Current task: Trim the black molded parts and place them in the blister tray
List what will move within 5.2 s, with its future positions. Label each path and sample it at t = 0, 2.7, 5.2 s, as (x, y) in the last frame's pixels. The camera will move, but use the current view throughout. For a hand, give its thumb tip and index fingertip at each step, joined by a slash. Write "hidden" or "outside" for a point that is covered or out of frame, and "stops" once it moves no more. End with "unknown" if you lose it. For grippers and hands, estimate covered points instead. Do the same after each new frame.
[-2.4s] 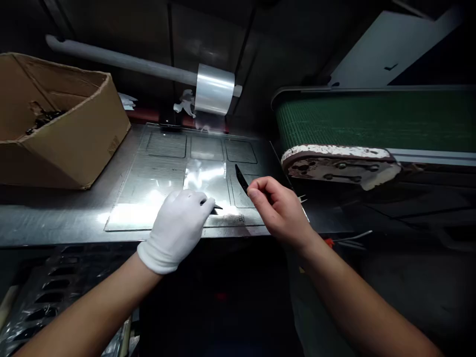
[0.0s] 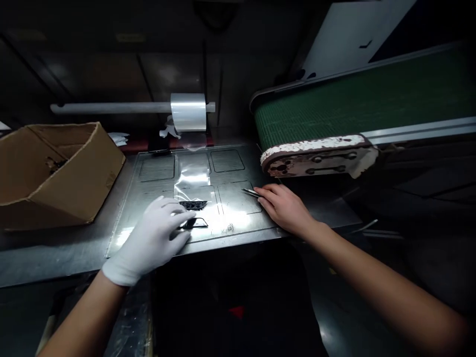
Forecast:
left hand: (189, 224)/(197, 216) outside unknown

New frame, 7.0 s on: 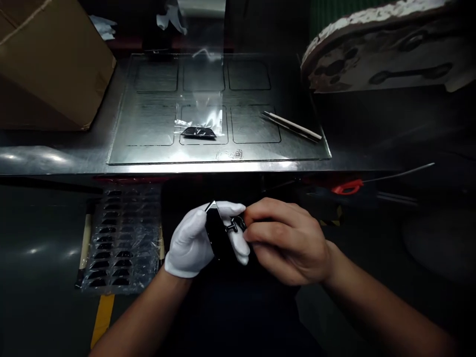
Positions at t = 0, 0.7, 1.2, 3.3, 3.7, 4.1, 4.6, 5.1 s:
black molded part: (217, 234) (218, 235) (221, 227) (107, 223) (196, 217) (193, 234) (199, 242) (200, 242)
slim cream utility knife: (292, 126) (292, 126) (292, 126) (292, 126) (286, 115) (223, 220) (211, 229) (215, 239)
left hand: (204, 208)/(242, 209) (205, 208)/(238, 209) (199, 213)/(234, 205) (77, 186)/(115, 172) (190, 206)/(197, 190) (179, 226)/(201, 203) (190, 232)/(212, 213) (191, 233)/(213, 214)
right hand: (255, 241)/(245, 242) (231, 216)/(229, 221) (242, 230)/(235, 228) (145, 89)/(134, 81) (289, 116)/(281, 114) (228, 225)/(208, 225) (219, 235)/(219, 238) (223, 243)/(208, 235)

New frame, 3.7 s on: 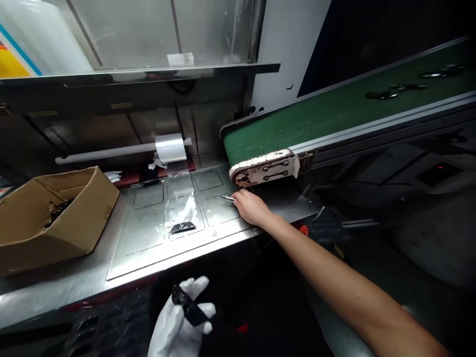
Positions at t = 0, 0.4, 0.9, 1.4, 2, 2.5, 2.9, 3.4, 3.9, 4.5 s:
black molded part: (190, 305) (188, 321) (195, 328) (195, 330) (191, 321) (200, 320) (205, 319) (193, 316) (188, 315) (182, 311)
slim cream utility knife: (235, 200) (210, 299) (204, 314) (209, 324) (217, 284) (206, 293) (212, 289) (216, 279) (205, 298) (210, 303)
left hand: (183, 295)/(187, 277) (177, 316)/(191, 288) (186, 321)/(201, 295) (187, 322)/(202, 297) (184, 313)/(198, 290) (199, 316)/(206, 294) (205, 310)/(211, 294) (186, 313)/(195, 291) (180, 314)/(187, 291) (173, 309)/(179, 292)
right hand: (236, 201)/(232, 200) (212, 301)/(200, 308) (209, 315)/(212, 322) (214, 324)/(202, 322) (224, 289)/(203, 285) (214, 291)/(205, 290) (220, 282)/(212, 282) (223, 283)/(217, 282) (212, 299)/(206, 294) (218, 298)/(218, 300)

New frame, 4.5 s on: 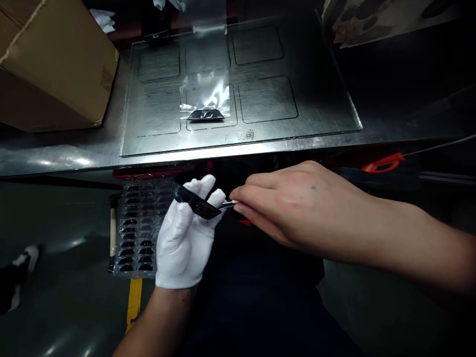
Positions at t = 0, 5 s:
black molded part: (197, 203) (199, 186)
slim cream utility knife: (233, 204) (315, 109)
left hand: (186, 199)/(195, 184) (179, 181)/(183, 161)
right hand: (246, 203)/(244, 204) (317, 166)/(314, 172)

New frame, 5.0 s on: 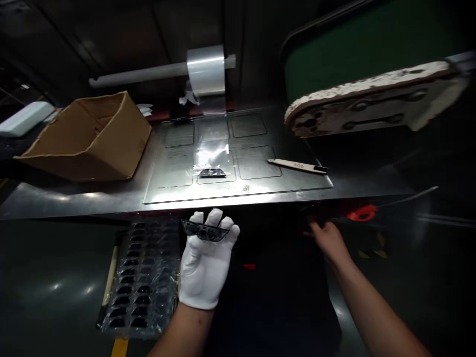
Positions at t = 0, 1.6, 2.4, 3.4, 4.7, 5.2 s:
black molded part: (212, 173) (212, 173) (212, 173) (194, 186) hidden hidden
black molded part: (205, 231) (209, 160) stops
slim cream utility knife: (297, 166) (303, 171) (218, 168) (281, 154) hidden (290, 156)
left hand: (194, 236)/(196, 218) (166, 179)/(170, 172) (197, 166)/(202, 160) (195, 181)/(204, 181) (144, 270)/(144, 274) unknown
right hand: (308, 212)/(307, 216) (295, 169)/(294, 164) (213, 158)/(210, 160) (295, 154)/(292, 146) (207, 261)/(211, 259) (232, 246)/(232, 247)

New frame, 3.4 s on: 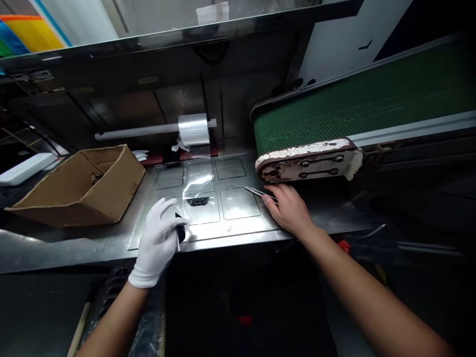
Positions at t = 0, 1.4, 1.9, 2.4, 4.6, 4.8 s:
black molded part: (197, 201) (197, 201) (197, 201) (202, 200) (198, 216) (198, 216)
black molded part: hidden hidden hidden hidden (290, 233) (234, 285)
clear protective film strip: (198, 178) (198, 178) (198, 178) (200, 179) (199, 191) (199, 191)
left hand: (180, 225)/(189, 225) (118, 334)/(118, 340) unknown
right hand: (269, 196)/(266, 189) (194, 315)/(199, 311) (223, 292)/(224, 294) unknown

